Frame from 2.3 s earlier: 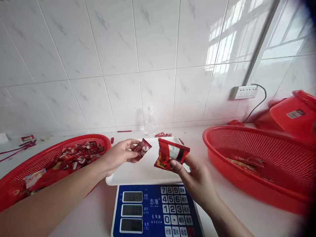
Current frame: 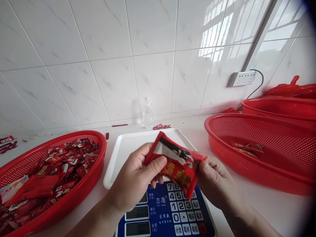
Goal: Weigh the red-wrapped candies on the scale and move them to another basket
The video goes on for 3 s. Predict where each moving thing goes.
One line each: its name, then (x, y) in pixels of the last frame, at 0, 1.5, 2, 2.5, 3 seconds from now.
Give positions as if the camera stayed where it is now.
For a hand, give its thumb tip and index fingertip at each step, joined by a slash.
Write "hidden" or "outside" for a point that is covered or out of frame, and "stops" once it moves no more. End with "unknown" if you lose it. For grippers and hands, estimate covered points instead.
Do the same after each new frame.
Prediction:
left hand: (168, 155)/(169, 150) (181, 163)/(180, 164) (182, 170)/(188, 168) (184, 169)/(186, 155) (183, 170)/(184, 157)
right hand: (201, 163)/(187, 174) (176, 174)/(164, 180) (178, 177)/(170, 179) (178, 173)/(168, 178) (179, 177)/(165, 174)

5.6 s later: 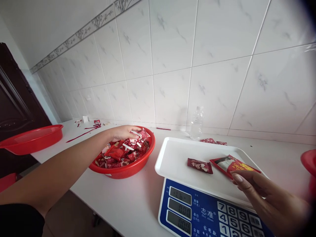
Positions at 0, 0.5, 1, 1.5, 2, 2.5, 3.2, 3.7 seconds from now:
red packets with white round logo: hidden (193, 168) (188, 157) (190, 166) (186, 157) (234, 175) (251, 161) (288, 158)
square red candy packet: hidden (215, 164) (238, 172) (215, 167) stops
small dark red candy: hidden hidden hidden (231, 168) (255, 161) hidden hidden hidden
left hand: (141, 140)/(143, 131) (212, 165)/(219, 155) (205, 150)/(204, 144) (203, 155)/(205, 153) (198, 145)/(197, 141) (234, 152)/(238, 143) outside outside

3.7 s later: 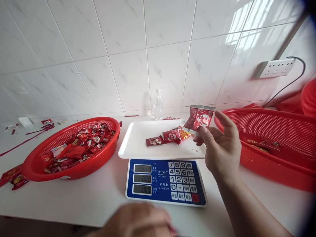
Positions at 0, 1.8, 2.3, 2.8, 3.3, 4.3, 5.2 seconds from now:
red packets with white round logo: (199, 118) hidden hidden hidden (181, 130) (179, 132) (189, 125)
small bright red candy: hidden hidden hidden (101, 121) (133, 132) (101, 123) hidden

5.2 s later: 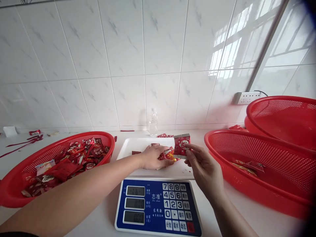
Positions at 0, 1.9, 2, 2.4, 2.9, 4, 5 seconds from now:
red packets with white round logo: (182, 145) (144, 176) (135, 172) (112, 154) (110, 156) (116, 162) (113, 162)
right hand: (186, 151)/(183, 147) (163, 186)/(154, 164) (163, 181)/(153, 161) (168, 154)/(157, 148) unknown

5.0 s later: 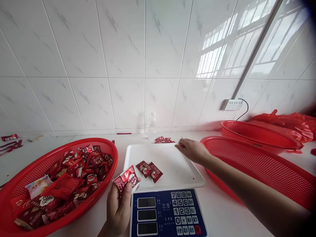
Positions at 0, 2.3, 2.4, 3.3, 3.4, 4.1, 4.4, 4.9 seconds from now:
red packets with white round logo: (126, 180) (189, 171) (185, 174) (176, 180) (176, 181) (176, 181) (176, 181) (179, 176)
orange-red candies with gold print: hidden hidden hidden hidden hidden (94, 155) (95, 152) (148, 151)
dark red candy with white lettering: hidden hidden hidden hidden hidden hidden (87, 166) (144, 164)
left hand: (128, 181)/(133, 177) (111, 168)/(115, 167) (109, 172)/(114, 166) (103, 190)/(110, 164) (100, 195)/(109, 173) (100, 162)/(98, 158) (105, 153)/(100, 152) (152, 149)/(154, 150)
right hand: (175, 145)/(179, 148) (195, 169)/(187, 163) (192, 172)/(183, 165) (179, 177)/(171, 173) (179, 176)/(171, 173) (180, 177)/(172, 171) (180, 177)/(172, 172) (187, 169)/(179, 164)

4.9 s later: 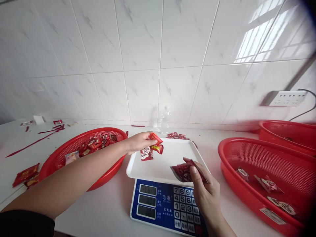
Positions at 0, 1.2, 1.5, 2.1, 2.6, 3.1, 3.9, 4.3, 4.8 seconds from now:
red packets with white round logo: (185, 172) (190, 161) (176, 163) stops
orange-red candies with gold print: (157, 144) (161, 155) (158, 157) (158, 157) (158, 157) (158, 157) (158, 157) (158, 157) hidden
dark red candy with white lettering: (146, 153) (165, 170) stops
small red candy: hidden hidden hidden hidden hidden hidden (124, 134) (161, 151) hidden
left hand: (157, 142)/(159, 143) (163, 158)/(164, 152) (169, 173)/(169, 153) (173, 175)/(176, 156) (122, 150)/(122, 147) (121, 153)/(120, 151) (126, 140)/(128, 133) (163, 157)/(167, 148) (176, 177)/(172, 148)
right hand: (190, 166)/(183, 161) (190, 159)/(193, 146) (190, 162)/(187, 154) (189, 171)/(177, 160) (183, 167)/(179, 161) (181, 167)/(179, 161) (184, 165)/(180, 160) (187, 163)/(181, 160) (186, 167)/(177, 158)

